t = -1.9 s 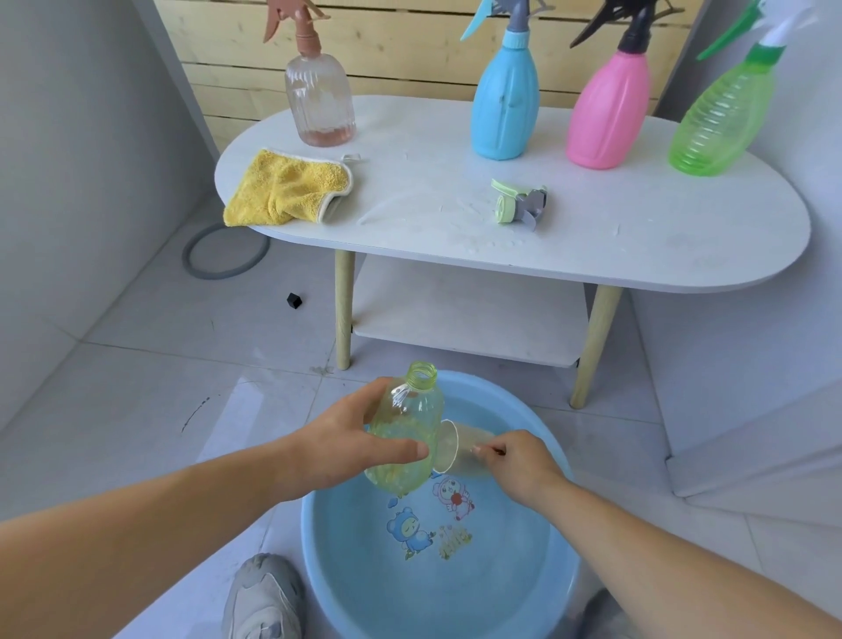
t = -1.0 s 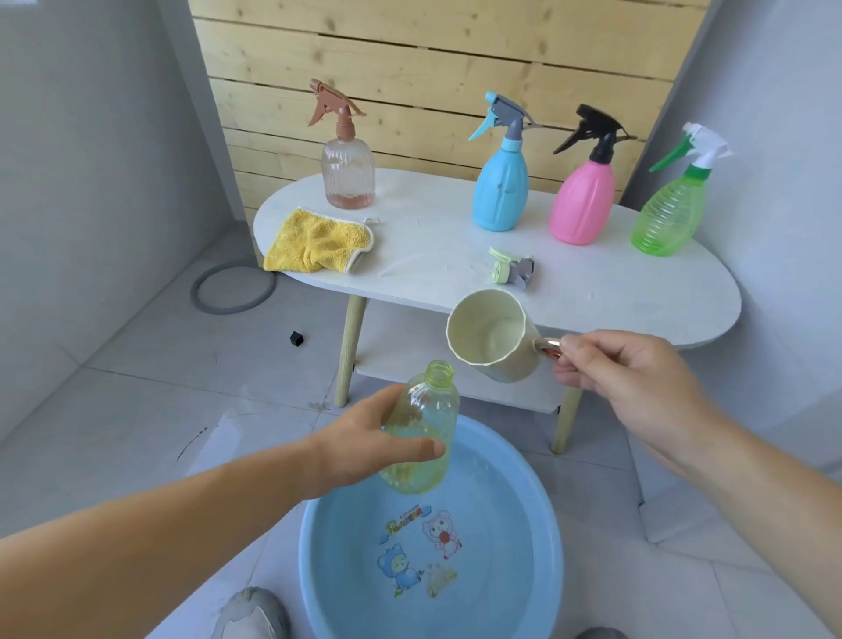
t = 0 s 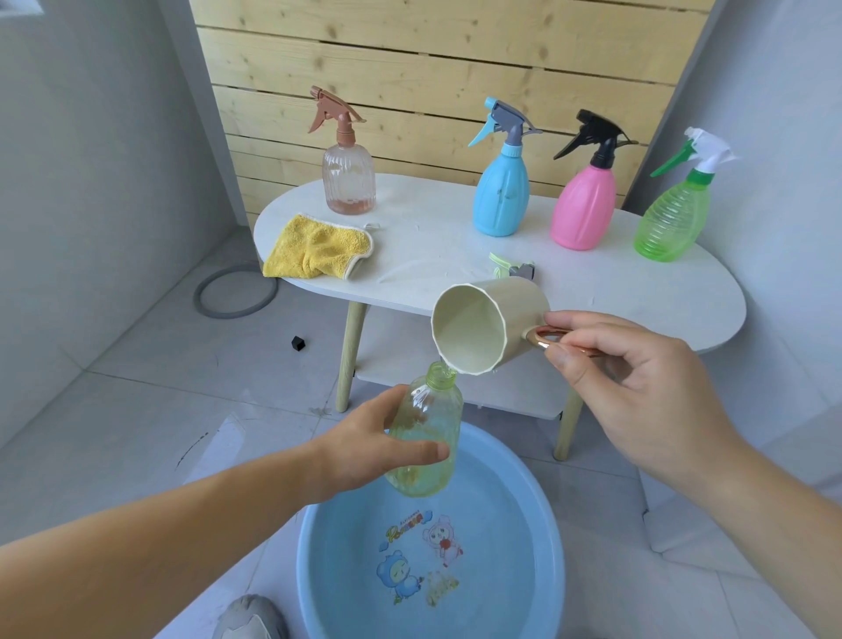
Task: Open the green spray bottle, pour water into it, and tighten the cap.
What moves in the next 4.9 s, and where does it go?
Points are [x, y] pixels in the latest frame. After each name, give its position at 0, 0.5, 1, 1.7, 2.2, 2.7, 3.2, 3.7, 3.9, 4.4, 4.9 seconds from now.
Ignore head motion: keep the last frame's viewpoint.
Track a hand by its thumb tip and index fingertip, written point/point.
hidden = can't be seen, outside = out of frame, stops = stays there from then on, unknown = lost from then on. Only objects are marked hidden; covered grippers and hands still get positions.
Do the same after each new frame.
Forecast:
translucent yellow-green bottle: [426, 433] [427, 435] [427, 437] [428, 437] [425, 441] [422, 458] [415, 453] [414, 455] [414, 454] [411, 451] [407, 447]
cream mug with copper handle: [489, 324] [489, 320] [489, 314] [484, 306] [481, 329] [480, 465] [469, 484] [472, 484] [471, 483] [465, 478] [473, 416]
left hand: [448, 451]/[440, 400] [446, 453]/[442, 402] [448, 456]/[441, 403] [449, 458]/[441, 404] [443, 460]/[439, 409] [442, 480]/[432, 431] [433, 474]/[430, 425] [430, 473]/[428, 431] [431, 472]/[429, 430] [430, 470]/[427, 421] [425, 467]/[431, 413]
right hand: [556, 352]/[545, 364] [557, 350]/[543, 363] [552, 352]/[544, 361] [543, 364]/[546, 372] [536, 361]/[525, 373] [498, 444]/[512, 474] [483, 480]/[509, 496] [484, 484]/[508, 502] [483, 483]/[507, 501] [484, 476]/[508, 499] [519, 410]/[517, 437]

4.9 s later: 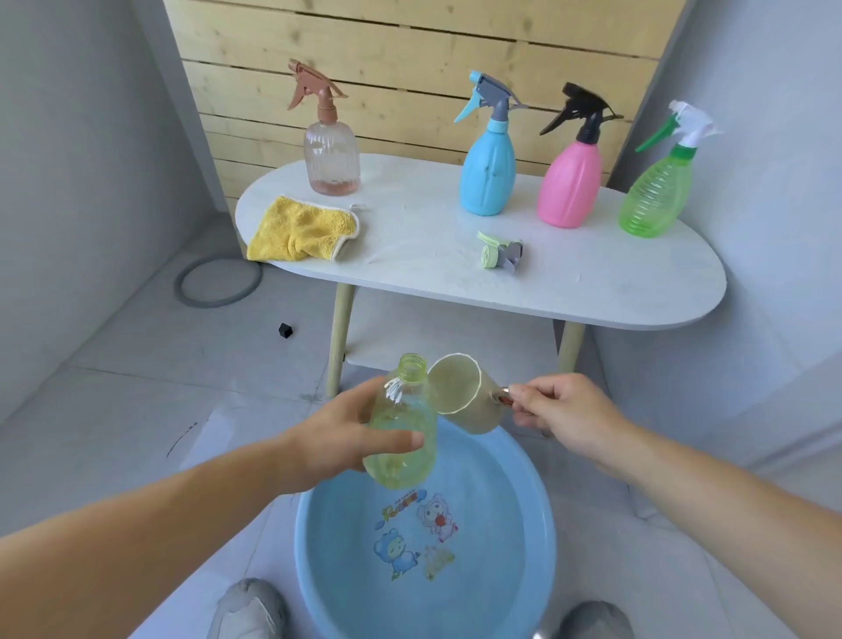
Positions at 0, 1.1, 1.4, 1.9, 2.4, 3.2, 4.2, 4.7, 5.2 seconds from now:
translucent yellow-green bottle: [403, 424] [422, 421] [420, 420] [422, 422] [422, 423] [422, 426] [416, 431] [418, 437] [423, 439]
cream mug with copper handle: [466, 393] [483, 317] [483, 313] [487, 306] [486, 302] [484, 292] [479, 346] [474, 442] [468, 459]
left hand: [421, 442]/[425, 391] [442, 437]/[436, 388] [442, 436]/[436, 387] [444, 438]/[437, 388] [443, 440]/[436, 390] [443, 442]/[437, 390] [439, 446]/[431, 391] [436, 454]/[432, 411] [439, 454]/[444, 413]
right hand: [511, 385]/[510, 411] [552, 335]/[542, 342] [550, 334]/[542, 339] [552, 335]/[546, 343] [552, 333]/[547, 345] [551, 338]/[544, 346] [529, 343]/[522, 369] [494, 427]/[497, 448] [478, 459]/[507, 471]

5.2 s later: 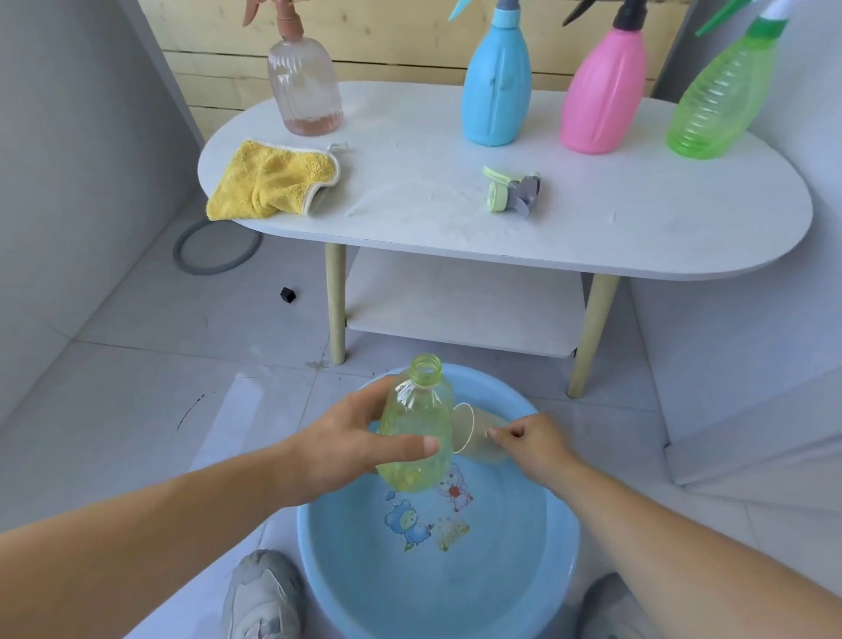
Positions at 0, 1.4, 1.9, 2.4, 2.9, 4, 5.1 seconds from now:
translucent yellow-green bottle: [416, 426] [398, 424] [394, 418] [401, 411] [406, 411] stops
cream mug with copper handle: [480, 433] [461, 405] [468, 319] [467, 284] [463, 281] [462, 271] [453, 261]
left hand: [434, 445]/[441, 393] [421, 441]/[423, 382] [415, 439]/[414, 374] [424, 429]/[420, 372] [430, 430]/[425, 371] stops
right hand: [491, 432]/[523, 447] [489, 395]/[490, 419] [540, 317]/[535, 350] [564, 305]/[539, 300] [552, 312]/[542, 324] [551, 313]/[548, 335] [542, 328]/[539, 334]

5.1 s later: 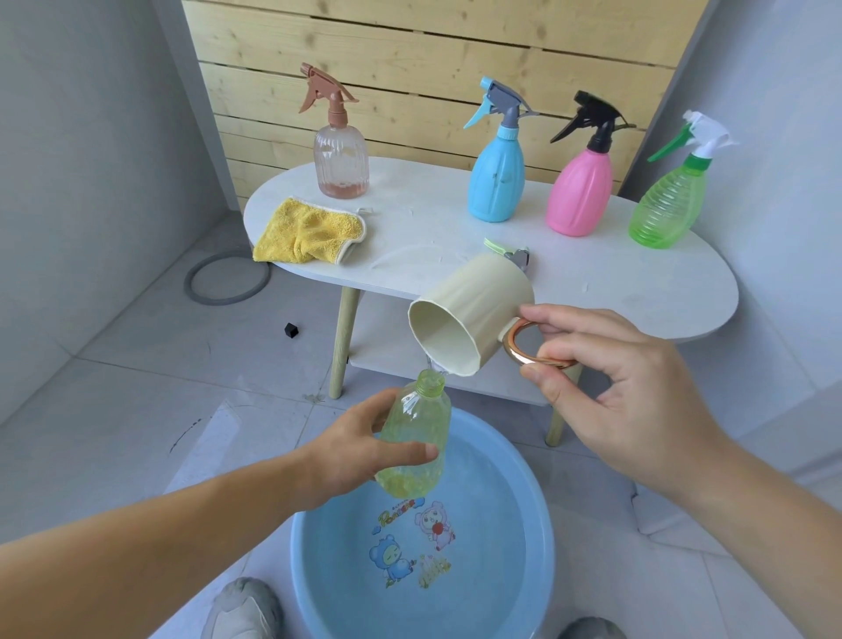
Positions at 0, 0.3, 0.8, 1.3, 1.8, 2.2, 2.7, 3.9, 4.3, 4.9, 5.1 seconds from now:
cream mug with copper handle: [471, 312] [468, 312] [462, 330] [474, 444] [464, 469] [461, 469] [458, 470] [492, 326] [477, 328] stops
left hand: [436, 451]/[431, 402] [435, 452]/[430, 402] [433, 452]/[430, 402] [428, 459]/[426, 410] [429, 458]/[431, 415] [428, 462]/[427, 422] [426, 459]/[426, 414] [437, 448]/[431, 401] stops
right hand: [532, 364]/[529, 370] [528, 367]/[526, 374] [512, 364]/[511, 381] [494, 429]/[501, 460] [477, 470]/[509, 485] [472, 478]/[497, 496] [473, 475]/[501, 488] [572, 334]/[551, 347] [557, 347]/[537, 337] [554, 348]/[538, 352] [553, 346]/[540, 350]

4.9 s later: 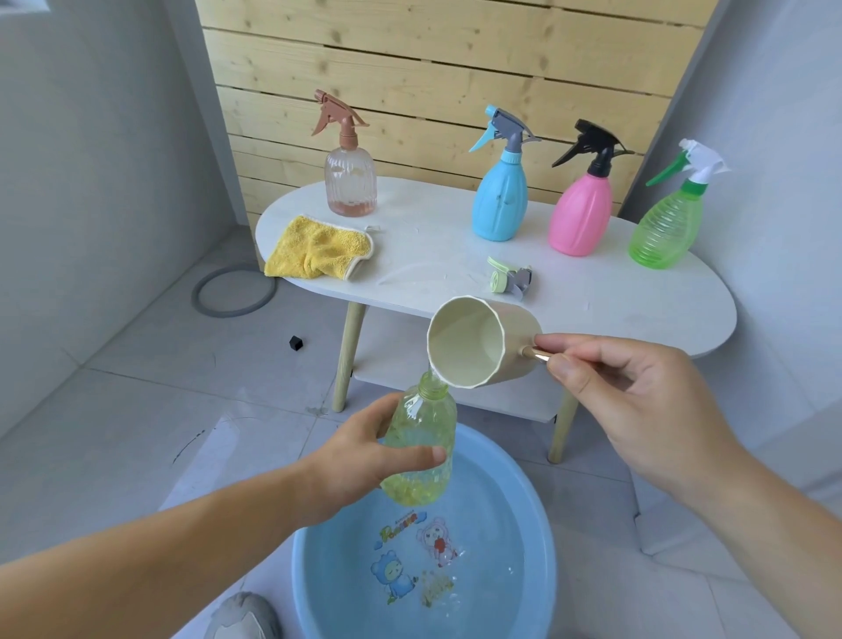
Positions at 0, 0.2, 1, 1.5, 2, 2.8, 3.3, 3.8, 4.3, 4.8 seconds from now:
translucent yellow-green bottle: [421, 441] [419, 441] [420, 444] [420, 445] [420, 445] [411, 436] [413, 430] [430, 391] [493, 366] [518, 360]
cream mug with copper handle: [483, 341] [485, 341] [488, 339] [487, 340] [481, 342] [493, 412] [493, 392] [559, 333] [630, 293] [632, 293]
left hand: [442, 456]/[436, 410] [442, 456]/[436, 410] [443, 459]/[435, 413] [443, 459]/[437, 413] [442, 458]/[436, 414] [433, 450]/[426, 403] [436, 443]/[429, 397] [449, 403]/[447, 362] [513, 377]/[508, 339] [539, 370]/[531, 337]
right hand: [556, 365]/[541, 368] [556, 363]/[543, 367] [552, 366]/[548, 379] [548, 369]/[548, 383] [555, 358]/[537, 358] [515, 436]/[521, 449] [518, 453]/[529, 445] [632, 316]/[618, 343] [682, 279]/[682, 294] [685, 277]/[681, 289]

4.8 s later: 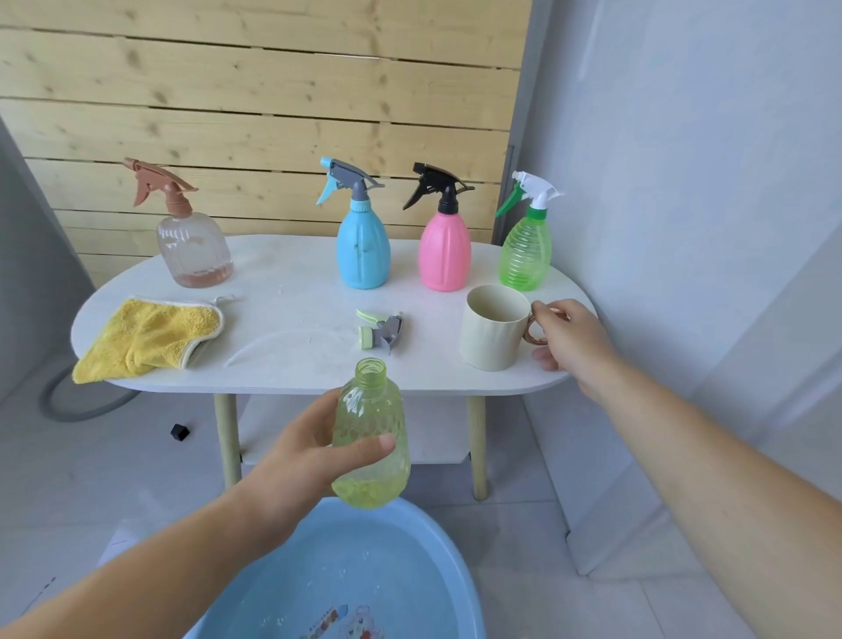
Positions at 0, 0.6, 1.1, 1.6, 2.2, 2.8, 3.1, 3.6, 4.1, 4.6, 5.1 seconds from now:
translucent yellow-green bottle: [370, 436] [311, 429] [270, 414] [253, 338] [275, 306] [325, 303] stops
cream mug with copper handle: [495, 327] [471, 314] stops
gray and pale green spray head with tube: [380, 331] [380, 331] [374, 324] [404, 185] [455, 163] [326, 183] [307, 178] [310, 167] [296, 201] stops
left hand: [388, 447]/[387, 403] [332, 436]/[332, 389] [289, 417]/[287, 372] [281, 330]/[267, 298] [303, 295]/[278, 271] [348, 295]/[329, 272] [349, 298]/[327, 270] [344, 317]/[321, 275] stops
right hand: [538, 303]/[540, 313] [358, 314]/[367, 318] [354, 336]/[367, 334] [375, 203]/[381, 184] [429, 186]/[439, 152] [326, 234]/[314, 197] [323, 227]/[296, 203] [336, 208]/[295, 126] [319, 233]/[279, 166] [322, 240]/[274, 179] [304, 248]/[280, 182]

